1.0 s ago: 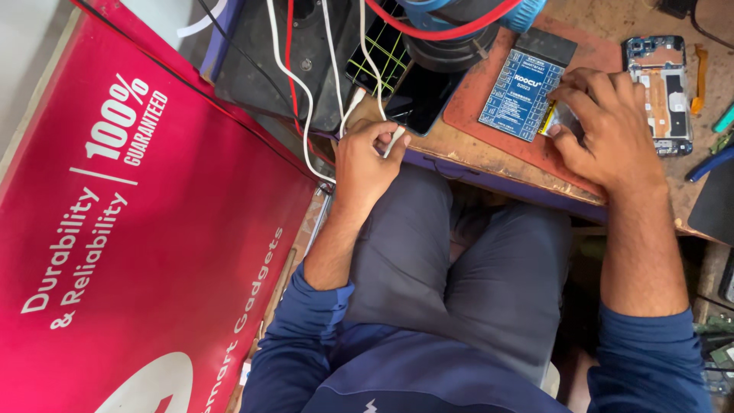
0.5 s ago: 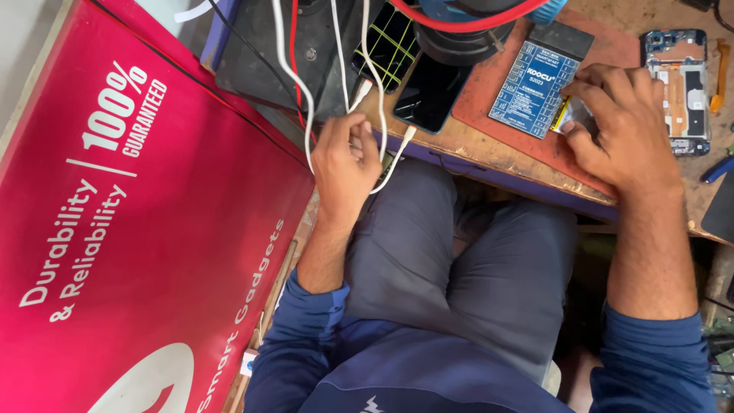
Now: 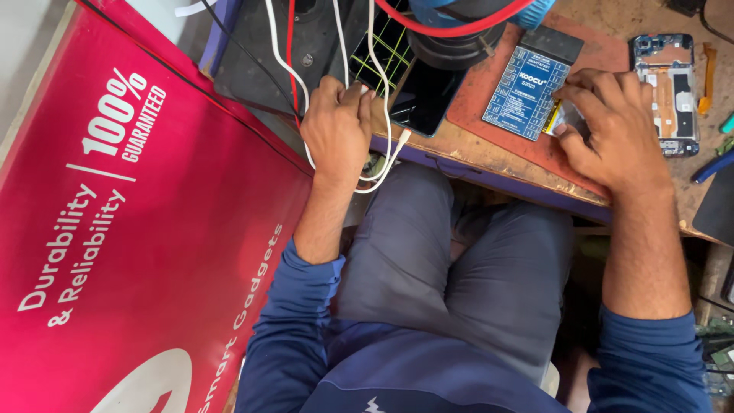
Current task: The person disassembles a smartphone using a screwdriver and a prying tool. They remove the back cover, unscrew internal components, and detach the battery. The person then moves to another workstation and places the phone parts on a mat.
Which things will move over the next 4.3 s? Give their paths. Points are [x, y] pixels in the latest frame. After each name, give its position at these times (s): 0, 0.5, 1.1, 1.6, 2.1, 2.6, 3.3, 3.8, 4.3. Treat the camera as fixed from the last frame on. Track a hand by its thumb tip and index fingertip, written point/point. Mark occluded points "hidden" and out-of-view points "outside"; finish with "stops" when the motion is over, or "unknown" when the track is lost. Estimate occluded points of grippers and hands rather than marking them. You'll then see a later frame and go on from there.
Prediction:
white charging cable: [362, 92] [363, 97] [357, 110] [365, 101] [364, 104] [365, 100] stops
left hand: [370, 93]/[360, 83] [368, 100]/[361, 89] [364, 110]/[355, 102] [368, 104]/[361, 99] [368, 107]/[359, 104] [365, 109]/[361, 103] [359, 110]/[358, 90] stops
right hand: [564, 134]/[564, 99] [562, 135]/[564, 99] [562, 135]/[564, 100] [562, 134]/[564, 98] [561, 131]/[565, 96] [464, 101]/[469, 62] [426, 38]/[443, 41] [445, 32]/[456, 32] unknown

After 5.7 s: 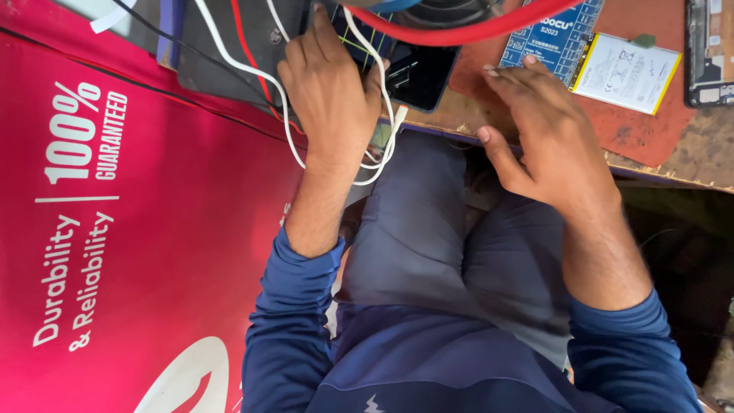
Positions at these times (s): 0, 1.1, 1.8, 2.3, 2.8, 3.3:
red charging cable: [248, 52] [248, 52] [291, 109] [225, 232] [215, 201] [27, 88]
left hand: [384, 66]/[315, 8] [302, 107]/[297, 78] [311, 128]/[306, 121] [230, 231]/[257, 240] [233, 203]/[242, 198] [330, 210]/[247, 187]
right hand: [485, 130]/[492, 72] [493, 153]/[498, 105] [408, 237]/[405, 226] [363, 253]/[351, 232] [376, 259]/[373, 220] [468, 231]/[465, 209]

